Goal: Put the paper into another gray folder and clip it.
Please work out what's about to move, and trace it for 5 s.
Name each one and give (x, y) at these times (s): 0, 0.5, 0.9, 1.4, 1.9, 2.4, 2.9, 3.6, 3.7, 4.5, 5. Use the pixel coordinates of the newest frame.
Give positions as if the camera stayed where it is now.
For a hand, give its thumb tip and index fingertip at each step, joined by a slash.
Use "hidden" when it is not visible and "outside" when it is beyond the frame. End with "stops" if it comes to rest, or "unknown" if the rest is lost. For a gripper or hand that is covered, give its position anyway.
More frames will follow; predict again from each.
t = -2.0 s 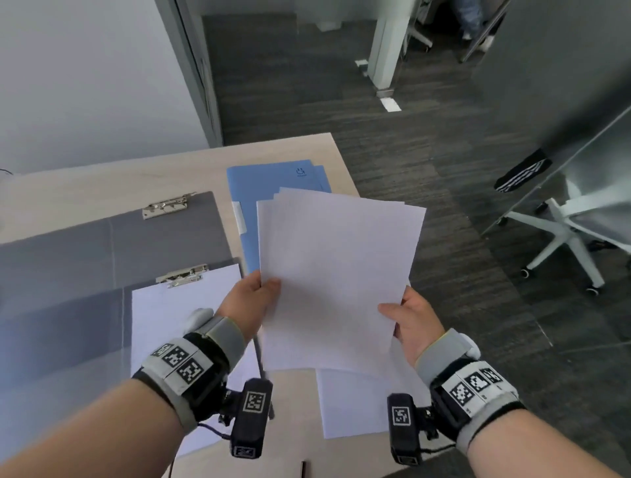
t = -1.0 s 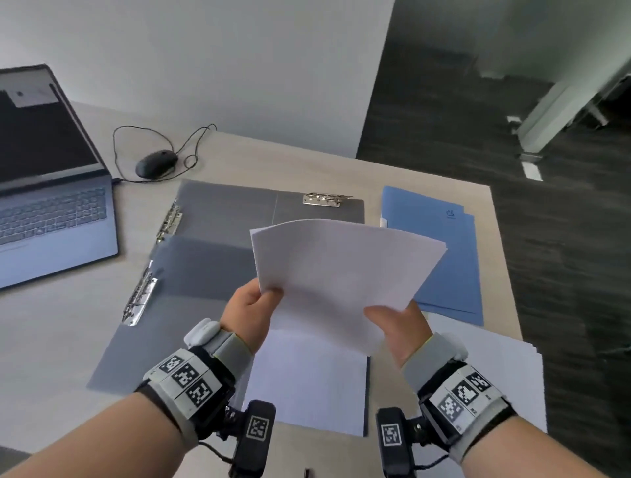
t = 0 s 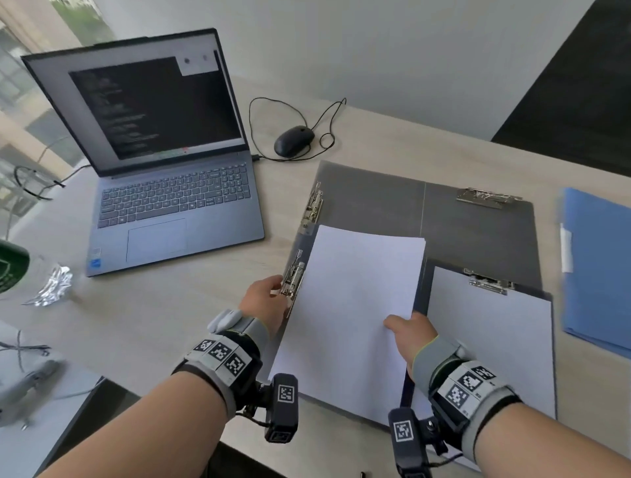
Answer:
white paper stack: (352, 320) (341, 320) (342, 321) (341, 320) (341, 321) (341, 321) (344, 319) (336, 295) stops
left hand: (282, 299)/(285, 277) (280, 301)/(293, 281) (277, 290)/(289, 276) (282, 271)/(294, 240) (280, 280)/(283, 270) (279, 305)/(280, 290) (288, 315)/(277, 296) (296, 299)/(277, 290) (319, 295)/(305, 291) outside outside
right hand: (383, 321)/(385, 323) (375, 320)/(374, 325) (389, 304)/(393, 316) (402, 310)/(403, 307) (402, 311)/(402, 305) (400, 312)/(401, 306) (401, 310)/(403, 305) (423, 320)/(420, 318) (447, 330)/(441, 332) outside outside

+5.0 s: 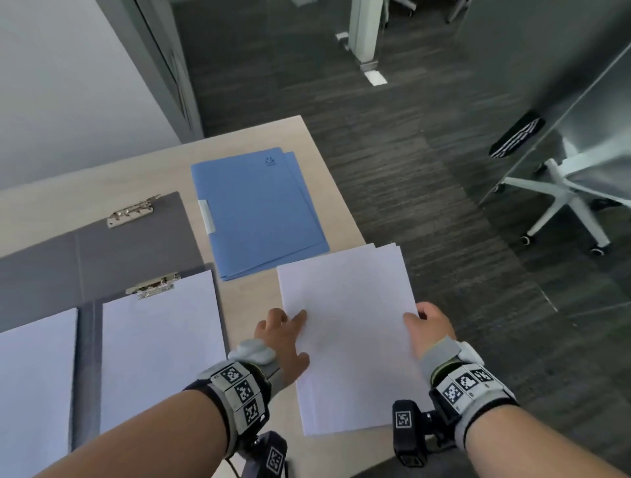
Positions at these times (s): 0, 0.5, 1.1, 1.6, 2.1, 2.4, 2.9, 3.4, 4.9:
white paper stack: (353, 337) (355, 342) (357, 341) (338, 324) (208, 282) (108, 311) (123, 286) (111, 298) (126, 270)
left hand: (305, 353)/(304, 309) (300, 348)/(299, 306) (300, 347)/(298, 306) (288, 312)/(281, 299) (155, 294)/(157, 285) (53, 352)/(66, 326) (71, 322)/(96, 333) (73, 299)/(88, 300) (85, 274)/(87, 280)
right hand: (409, 317)/(405, 317) (408, 317)/(405, 321) (408, 313)/(400, 311) (386, 298)/(375, 293) (258, 288)/(251, 279) (174, 300)/(184, 297) (186, 294)/(176, 290) (162, 274)/(156, 267) (175, 238)/(177, 241)

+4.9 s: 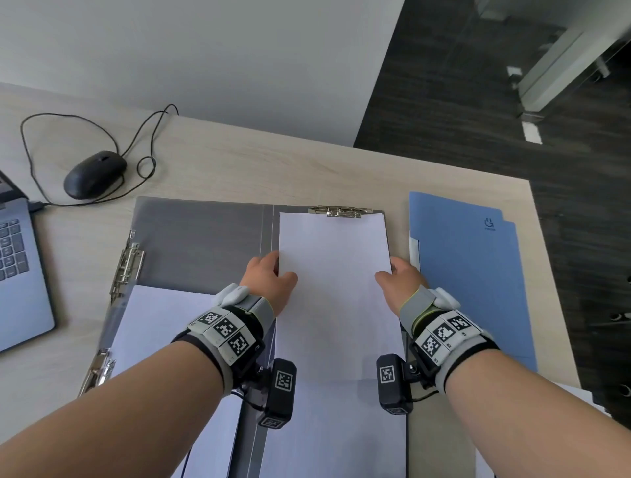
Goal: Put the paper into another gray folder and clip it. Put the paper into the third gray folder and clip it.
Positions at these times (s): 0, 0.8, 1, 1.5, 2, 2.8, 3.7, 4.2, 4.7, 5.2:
left hand: (288, 275)/(282, 279) (289, 275)/(284, 275) (290, 275)/(283, 274) (294, 277)/(281, 262) (295, 277)/(282, 260) (296, 276)/(277, 248) (295, 279)/(284, 263) (254, 321)/(248, 292) (405, 408)/(407, 376) outside/(505, 450)
right hand: (384, 276)/(378, 276) (374, 260)/(384, 248) (366, 238)/(378, 218) (356, 221)/(362, 193) (336, 225)/(328, 193) (318, 233)/(311, 208) (327, 243)/(315, 205) (383, 307)/(383, 278) (511, 409)/(506, 377) outside

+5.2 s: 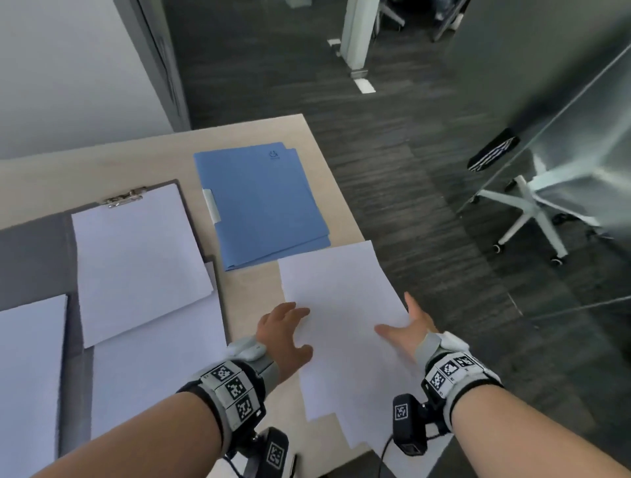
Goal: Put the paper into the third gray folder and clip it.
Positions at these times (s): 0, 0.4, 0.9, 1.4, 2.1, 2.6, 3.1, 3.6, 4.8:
white paper stack: (28, 379) (28, 379) (28, 379) (28, 379) (28, 379) (28, 379) (28, 379) (28, 379) (41, 404)
white paper stack: (347, 335) (351, 334) (367, 315) (336, 241) (334, 228) (319, 246) (250, 261) (101, 329) (55, 364)
gray clip folder: (77, 375) (77, 375) (77, 375) (77, 375) (77, 375) (77, 375) (77, 375) (77, 375) (58, 423)
left hand: (310, 345)/(307, 307) (317, 330)/(311, 316) (315, 297)/(283, 273) (286, 237)/(287, 229) (289, 237)/(288, 224) (278, 259)/(277, 248) (194, 273)/(204, 279) outside outside
right hand: (374, 328)/(404, 296) (396, 310)/(397, 315) (419, 296)/(412, 293) (369, 257)/(368, 246) (373, 226)/(386, 245) (350, 266)/(349, 253) (293, 275)/(286, 266) (173, 331)/(155, 328) (122, 362)/(124, 359)

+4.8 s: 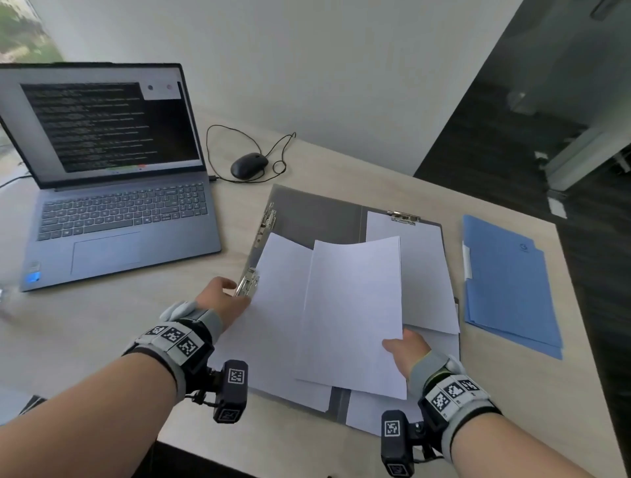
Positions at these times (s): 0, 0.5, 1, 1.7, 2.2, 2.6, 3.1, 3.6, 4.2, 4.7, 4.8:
white paper stack: (353, 315) (403, 303) (495, 339) (503, 337) (451, 329) (459, 344) (489, 415) (503, 417) (481, 412) (454, 401) (448, 399)
gray clip folder: (330, 355) (359, 344) (411, 347) (420, 368) (344, 363) (352, 318) (476, 304) (507, 288) (497, 291) stops
left hand: (246, 297)/(234, 287) (341, 275)/(349, 279) (391, 337)/(366, 321) (374, 355)/(360, 362) (317, 360)/(300, 348) (312, 315)/(302, 301) (455, 292)/(443, 284) (498, 276)/(481, 271) (430, 331)/(411, 314) (415, 353)/(394, 361) (407, 354)/(390, 361)
right hand: (386, 344)/(381, 340) (435, 341)/(430, 332) (518, 387)/(511, 369) (501, 392)/(492, 379) (477, 359)/(470, 349) (489, 374)/(478, 363) (531, 423)/(524, 405) (550, 442)/(542, 418) (524, 440)/(500, 420) (509, 429)/(479, 412) (503, 427)/(472, 414)

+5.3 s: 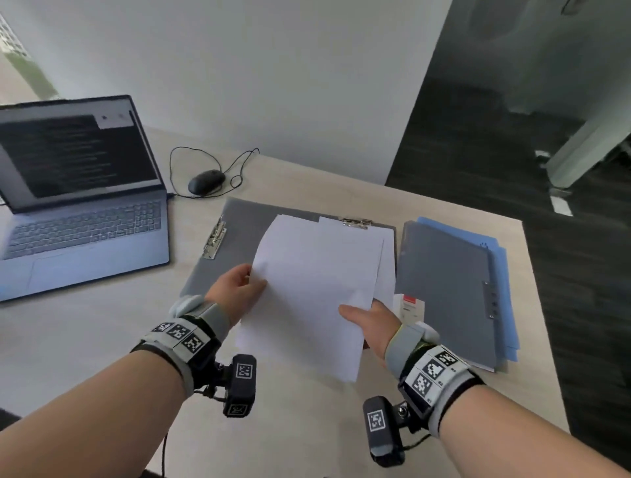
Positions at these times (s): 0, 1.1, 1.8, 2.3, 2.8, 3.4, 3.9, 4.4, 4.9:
white paper stack: (314, 294) (280, 217) (266, 250) (263, 252) (262, 260) (258, 262) (266, 262) (289, 208) (280, 235)
left hand: (268, 283)/(269, 278) (229, 241)/(234, 243) (213, 244)/(212, 236) (212, 254)/(214, 241) (214, 259)/(216, 245) (215, 261)/(216, 239) (218, 259)/(213, 240) (244, 228)/(247, 220) (236, 246)/(238, 240)
right hand: (335, 304)/(338, 303) (297, 251)/(295, 248) (283, 265)/(284, 257) (284, 269)/(283, 259) (293, 260)/(298, 259) (296, 270)/(291, 265) (300, 276)/(292, 262) (316, 255)/(310, 236) (300, 261)/(296, 251)

